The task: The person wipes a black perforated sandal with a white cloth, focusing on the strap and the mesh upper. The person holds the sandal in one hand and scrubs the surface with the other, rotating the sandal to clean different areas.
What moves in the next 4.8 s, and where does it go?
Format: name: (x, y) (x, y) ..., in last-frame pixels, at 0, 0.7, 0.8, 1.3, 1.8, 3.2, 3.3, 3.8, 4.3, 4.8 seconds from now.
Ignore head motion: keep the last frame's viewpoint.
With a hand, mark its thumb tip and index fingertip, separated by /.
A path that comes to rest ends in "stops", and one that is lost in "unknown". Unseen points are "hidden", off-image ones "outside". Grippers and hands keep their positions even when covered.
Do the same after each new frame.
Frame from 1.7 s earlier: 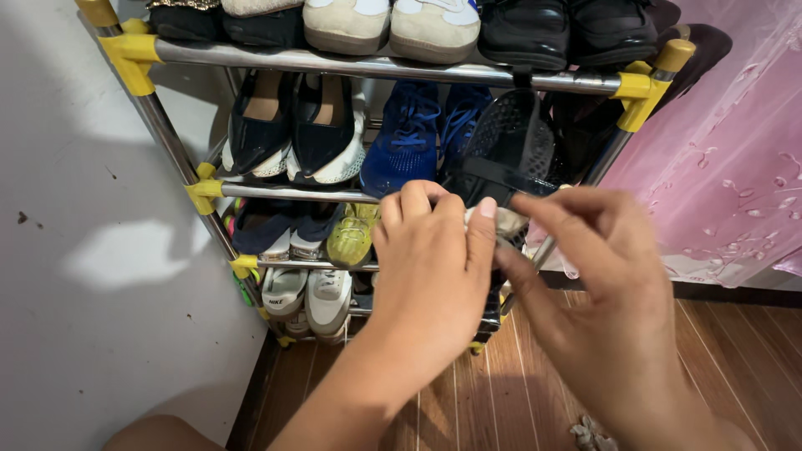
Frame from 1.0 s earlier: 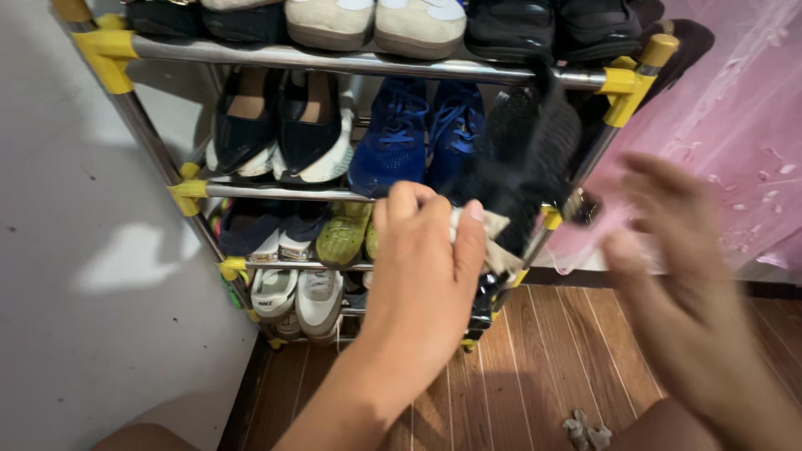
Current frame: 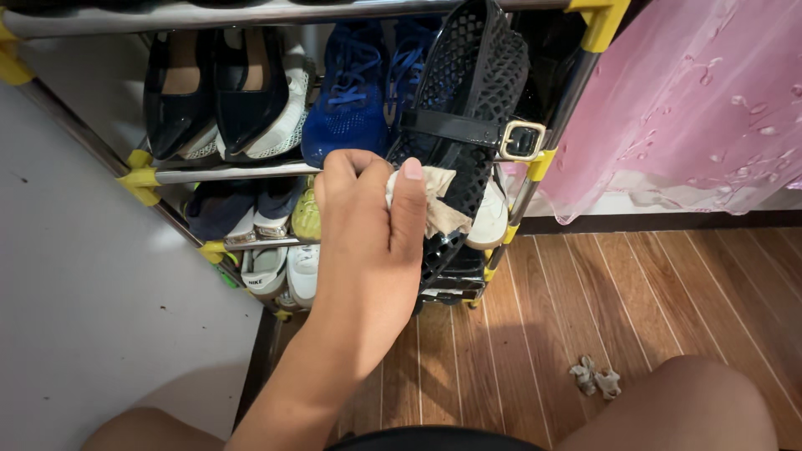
black perforated sandal with buckle: (457, 140) (474, 136) (471, 135) (472, 151) (456, 153) (452, 137) (449, 137) (458, 135) (455, 162) (471, 188)
crumpled white cloth: (436, 200) (449, 196) (447, 198) (451, 210) (443, 213) (466, 185) (434, 215) (452, 203) (612, 50) (597, 96)
left hand: (417, 170)/(406, 202) (433, 164)/(418, 193) (429, 166)/(415, 191) (434, 178)/(415, 207) (427, 183)/(406, 212) (425, 170)/(414, 195) (417, 165)/(408, 187) (422, 167)/(403, 187) (450, 213)/(405, 206) (464, 248)/(416, 222)
right hand: (630, 330)/(637, 294) (602, 352)/(607, 317) (605, 351)/(612, 317) (636, 332)/(647, 300) (609, 257)/(618, 202) (479, 198)/(471, 165) (460, 229)/(450, 196) (480, 224)/(473, 187) (622, 68)/(642, 30) (602, 106)/(595, 81)

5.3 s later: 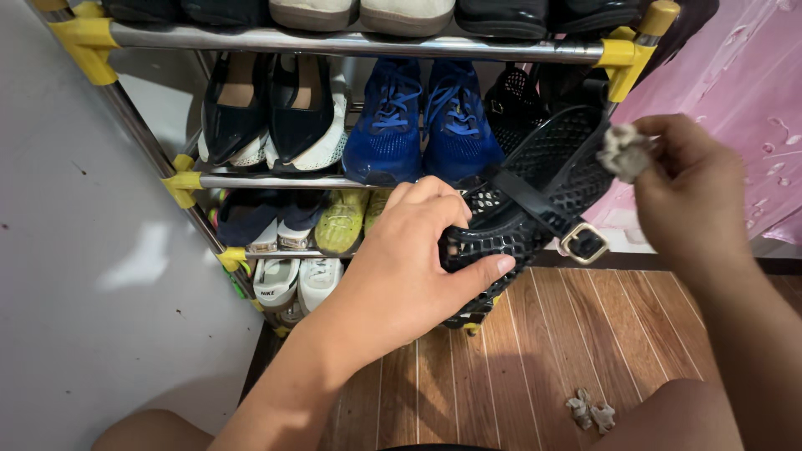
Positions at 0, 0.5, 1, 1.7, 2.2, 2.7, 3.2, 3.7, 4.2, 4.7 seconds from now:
black perforated sandal with buckle: (516, 215) (516, 216) (511, 222) (511, 217) (508, 214) (488, 203) (488, 206) (457, 206) (460, 189) (459, 213)
crumpled white cloth: (624, 152) (624, 144) (615, 140) (627, 122) (624, 123) (593, 120) (579, 142) (581, 147) (446, 251) (490, 184)
left hand: (504, 270)/(465, 235) (503, 269)/(465, 234) (493, 263)/(457, 237) (491, 262)/(455, 237) (489, 262)/(457, 237) (478, 241)/(451, 232) (477, 242)/(446, 226) (425, 204)/(432, 225) (461, 192)/(451, 222) (462, 178)/(462, 205)
right hand: (624, 155)/(624, 134) (632, 153)/(627, 130) (631, 149)/(628, 128) (637, 131)/(638, 109) (632, 135)/(634, 117) (602, 130)/(608, 115) (588, 167)/(592, 151) (592, 161)/(600, 131) (478, 255)/(451, 228) (515, 198)/(505, 163)

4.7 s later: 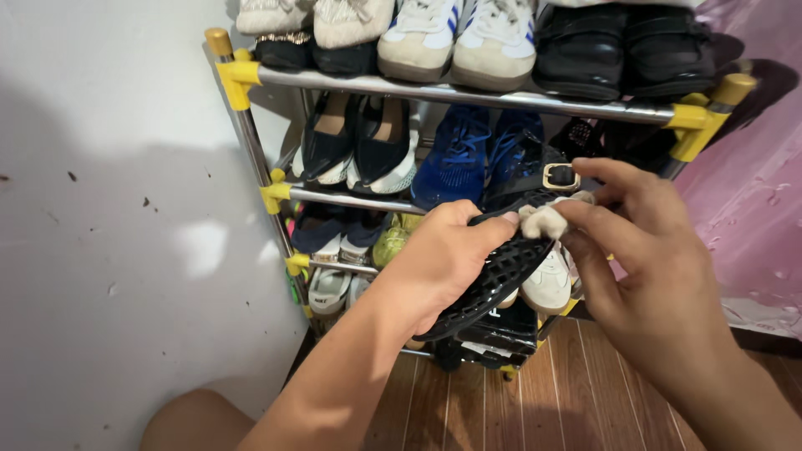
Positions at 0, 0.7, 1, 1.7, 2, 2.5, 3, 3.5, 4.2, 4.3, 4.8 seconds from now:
black perforated sandal with buckle: (511, 244) (515, 241) (527, 225) (516, 253) (525, 233) (532, 233) (543, 239) (544, 242) (539, 265) (540, 263) (549, 237)
crumpled white cloth: (544, 220) (549, 229) (509, 254) (531, 239) (503, 252) (518, 253) (531, 240) (525, 257) (560, 255) (560, 250) (542, 250)
left hand: (517, 213)/(514, 238) (505, 211)/(502, 237) (508, 211)/(504, 238) (512, 221)/(506, 250) (508, 222)/(496, 252) (517, 229)/(505, 259) (527, 232)/(519, 256) (532, 231)/(517, 259) (533, 244)/(509, 263) (534, 240)/(517, 263) (533, 236)/(501, 256)
right hand: (567, 236)/(559, 203) (583, 237)/(551, 216) (552, 289)/(519, 271) (577, 255)/(545, 232) (524, 294)/(509, 274) (548, 291)/(520, 264) (558, 288)/(534, 263) (553, 307)/(529, 277) (585, 280)/(569, 254) (590, 277)/(571, 250) (555, 311)/(543, 277)

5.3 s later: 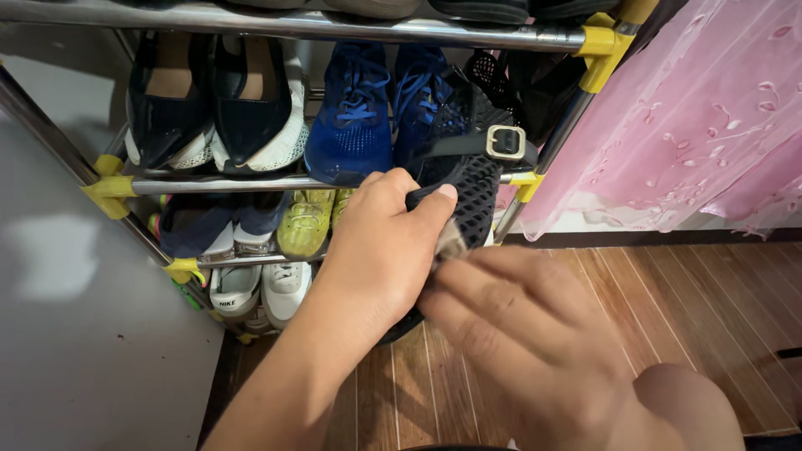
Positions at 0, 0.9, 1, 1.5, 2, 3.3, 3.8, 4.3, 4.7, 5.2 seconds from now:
black perforated sandal with buckle: (464, 200) (474, 185) (477, 187) (478, 185) (465, 184) (444, 209) (430, 209) (452, 224) (431, 188) (437, 201)
crumpled white cloth: (450, 244) (459, 201) (463, 208) (460, 211) hidden (475, 179) (451, 225) (486, 185) (438, 249) (422, 261)
left hand: (446, 193)/(418, 226) (438, 174)/(430, 207) (452, 193)/(441, 190) (428, 146)/(429, 230) (408, 141)/(422, 228) (369, 114)/(389, 229) (416, 163)/(411, 212) (459, 190)/(435, 208) (428, 187)/(411, 220) (423, 191)/(411, 224)
right hand: (472, 310)/(452, 279) (486, 272)/(468, 242) (485, 284)/(469, 251) (485, 275)/(466, 239) (469, 277)/(451, 242) (513, 201)/(484, 170) (480, 237)/(460, 210) (514, 199)/(489, 169) (457, 283)/(444, 259) (468, 314)/(439, 276)

